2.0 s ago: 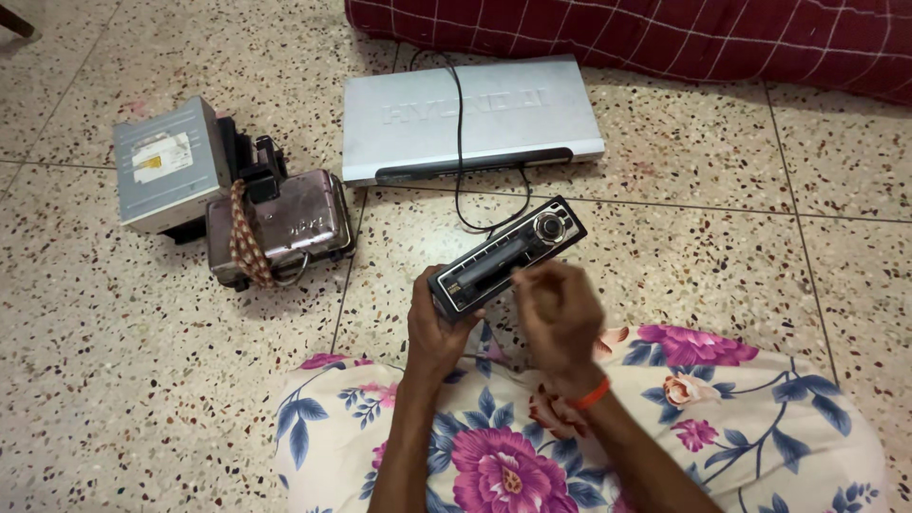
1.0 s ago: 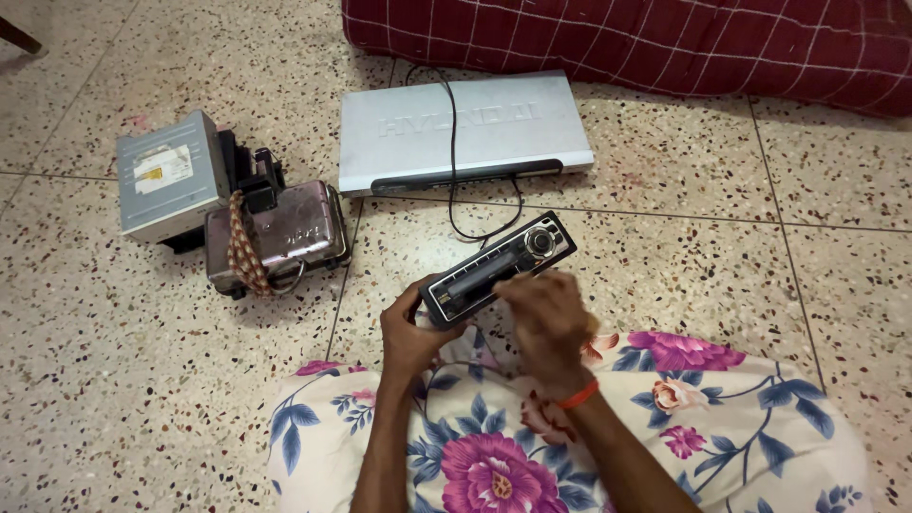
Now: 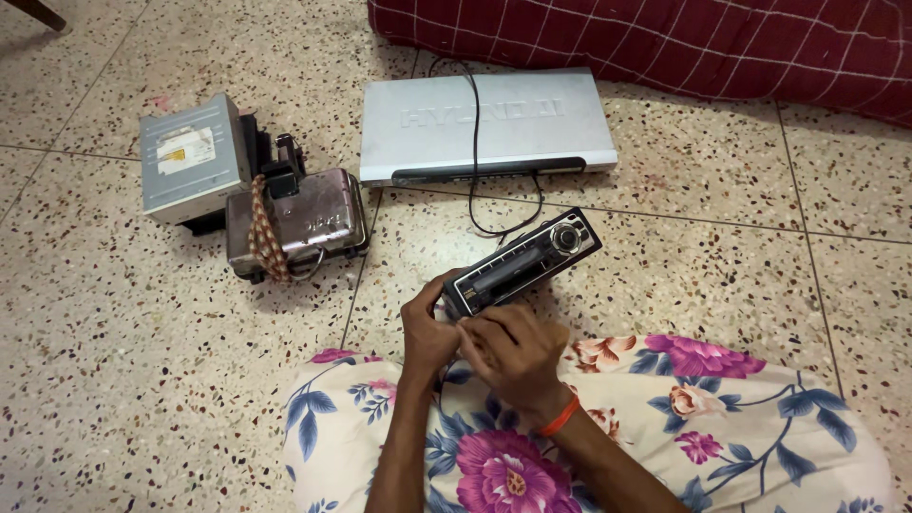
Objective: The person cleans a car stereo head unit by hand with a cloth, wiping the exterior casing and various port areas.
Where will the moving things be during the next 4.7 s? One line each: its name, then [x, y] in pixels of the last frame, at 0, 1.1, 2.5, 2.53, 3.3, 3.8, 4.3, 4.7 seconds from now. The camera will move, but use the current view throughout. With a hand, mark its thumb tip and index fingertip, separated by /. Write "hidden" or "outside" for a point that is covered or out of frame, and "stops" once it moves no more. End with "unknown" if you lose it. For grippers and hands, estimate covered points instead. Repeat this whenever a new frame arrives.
car stereo head unit: [522, 264] [523, 265] [523, 265] [523, 266] [519, 263] [520, 267] [521, 284] [516, 292]
brown cleaning cloth: [556, 336] [562, 347] [508, 330] [509, 330] [541, 335] [567, 330] [594, 327] [597, 328]
left hand: [467, 316]/[462, 271] [473, 307]/[463, 271] [487, 317]/[463, 272] [487, 317]/[464, 272] [485, 316]/[465, 270] [487, 319]/[464, 270] [484, 334]/[469, 280] [481, 336]/[459, 269]
right hand: [465, 333]/[472, 320] [464, 323]/[461, 313] [489, 305]/[485, 293] [489, 307]/[485, 294] [527, 291]/[531, 278] [566, 271]/[571, 264] [607, 261]/[607, 255] [599, 266]/[599, 259]

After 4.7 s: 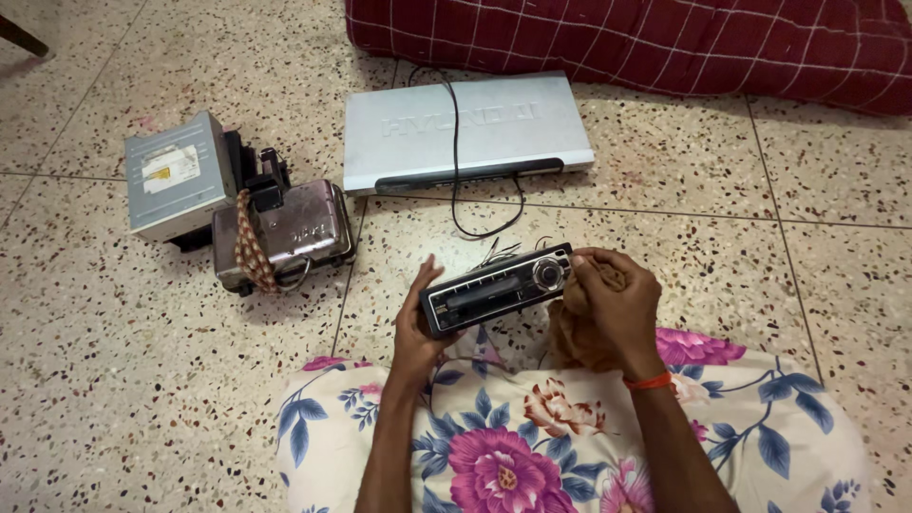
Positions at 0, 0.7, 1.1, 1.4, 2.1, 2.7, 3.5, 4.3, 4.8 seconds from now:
brown cleaning cloth: [579, 322] [584, 338] [573, 339] [572, 342] [605, 367] [603, 364] [534, 303] [572, 369] [553, 367]
left hand: [467, 336]/[442, 271] [472, 334]/[442, 307] [455, 322]/[436, 306] [457, 326]/[437, 306] [453, 323]/[433, 309] [447, 321]/[433, 315] [437, 322]/[443, 311] [442, 333]/[442, 318] [436, 332]/[450, 334]
right hand: [577, 261]/[578, 254] [580, 293]/[583, 285] [566, 303]/[570, 289] [583, 293]/[588, 281] [526, 346]/[518, 335] [525, 342]/[526, 290] [530, 328]/[525, 309] [486, 378]/[466, 350] [462, 367]/[446, 346]

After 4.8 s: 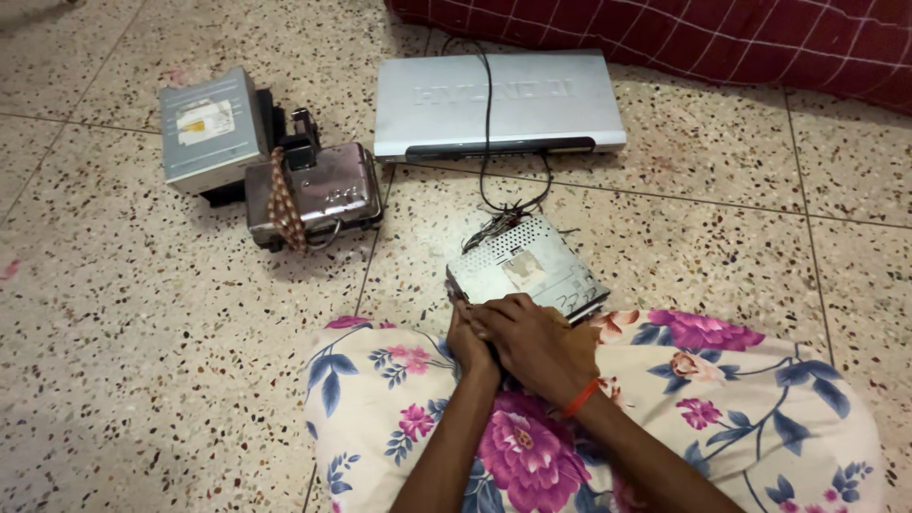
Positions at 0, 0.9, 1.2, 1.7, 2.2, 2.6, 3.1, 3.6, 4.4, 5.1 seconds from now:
car stereo head unit: [526, 275] [531, 272] [535, 267] [534, 275] [529, 286] [527, 283] [528, 281] [558, 277] [579, 276] [595, 269]
brown cleaning cloth: [579, 342] [565, 335] [538, 298] [581, 331] [542, 334] [593, 348] [570, 369] [593, 352] [649, 294] [537, 331]
left hand: [458, 304]/[471, 307] [462, 300]/[474, 290] [462, 301]/[469, 288] [465, 299]/[472, 289] [464, 301]/[465, 290] [461, 299]/[470, 289] [510, 297]/[481, 271] [551, 297]/[529, 223] [553, 302]/[544, 224] [530, 309]/[511, 248]
right hand: [488, 336]/[474, 314] [472, 316]/[464, 298] [449, 274]/[440, 260] [482, 318]/[477, 300] [549, 335]/[538, 317] [515, 358]/[504, 332] [566, 309]/[574, 288] [611, 286]/[614, 273] [638, 273]/[664, 252] [521, 277]/[518, 260]

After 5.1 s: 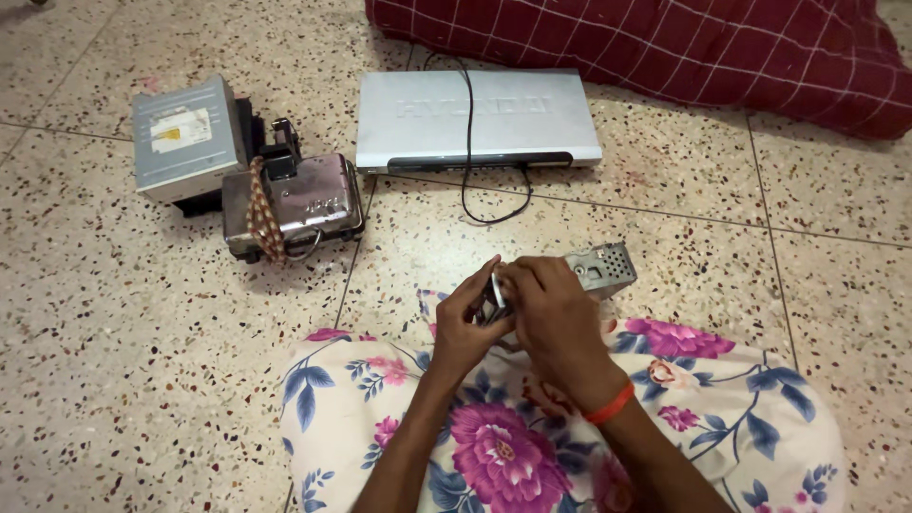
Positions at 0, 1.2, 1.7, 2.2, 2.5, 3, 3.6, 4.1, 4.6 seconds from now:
car stereo head unit: [577, 276] [581, 275] [587, 273] [589, 270] [591, 267] [594, 268] [600, 267] stops
brown cleaning cloth: [524, 339] [522, 301] [533, 349] [528, 348] [537, 334] [538, 340] [534, 337] [530, 335] [537, 342]
right hand: [507, 287]/[504, 270] [508, 294]/[518, 247] [515, 294]/[515, 278] [515, 268]/[521, 256] [518, 293]/[521, 277] [521, 297]/[523, 283] [517, 284]/[523, 273] [513, 262]/[522, 258] [520, 262]/[529, 259]

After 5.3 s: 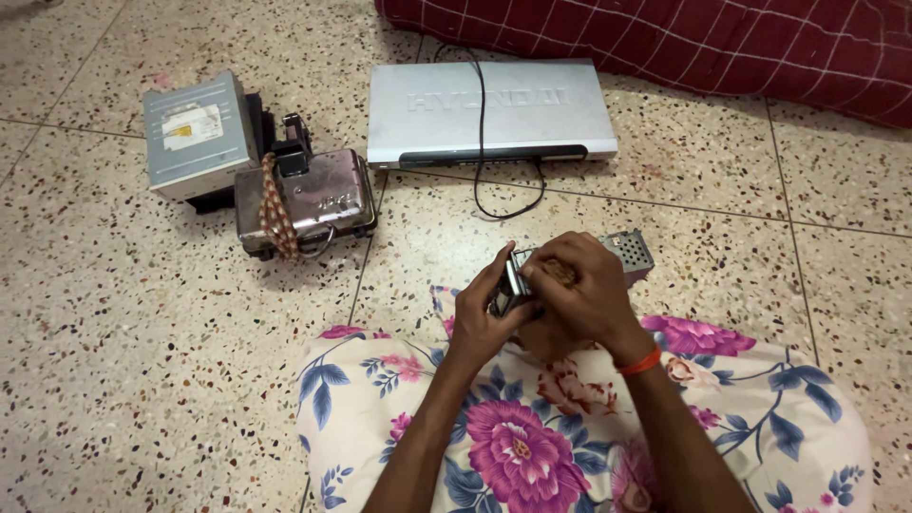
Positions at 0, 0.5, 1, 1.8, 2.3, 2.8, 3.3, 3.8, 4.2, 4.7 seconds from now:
car stereo head unit: [616, 256] [608, 258] [615, 256] [614, 259] [614, 253] [619, 255] [526, 268] [528, 273] [618, 260] [622, 256]
brown cleaning cloth: [549, 328] [553, 330] [538, 334] [532, 330] [534, 325] [530, 331] [550, 325] [549, 330] [535, 333] [544, 333]
right hand: [529, 270]/[534, 261] [531, 286]/[532, 273] [527, 251]/[537, 247] [529, 256]/[538, 249] [528, 251]/[537, 244] [527, 244]/[537, 238] [537, 241]/[548, 236] [534, 266]/[539, 256] [523, 256]/[528, 245] [526, 265]/[534, 236]

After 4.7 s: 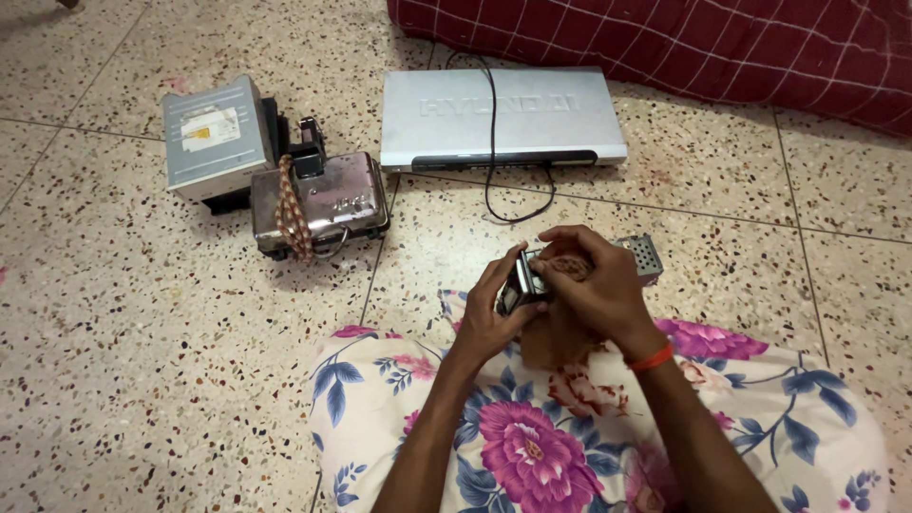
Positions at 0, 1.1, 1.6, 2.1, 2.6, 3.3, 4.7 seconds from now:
car stereo head unit: [634, 259] [603, 261] [622, 267] [582, 278] [580, 279] [573, 272] [581, 278]
brown cleaning cloth: [556, 335] [557, 340] [545, 339] [594, 328] [594, 327] [585, 323] [605, 323]
right hand: [539, 267]/[546, 239] [563, 297]/[568, 290] [540, 275]/[542, 267] [607, 268]/[613, 259] [623, 274]/[617, 257] [589, 278]/[581, 264] [620, 259]/[613, 256]

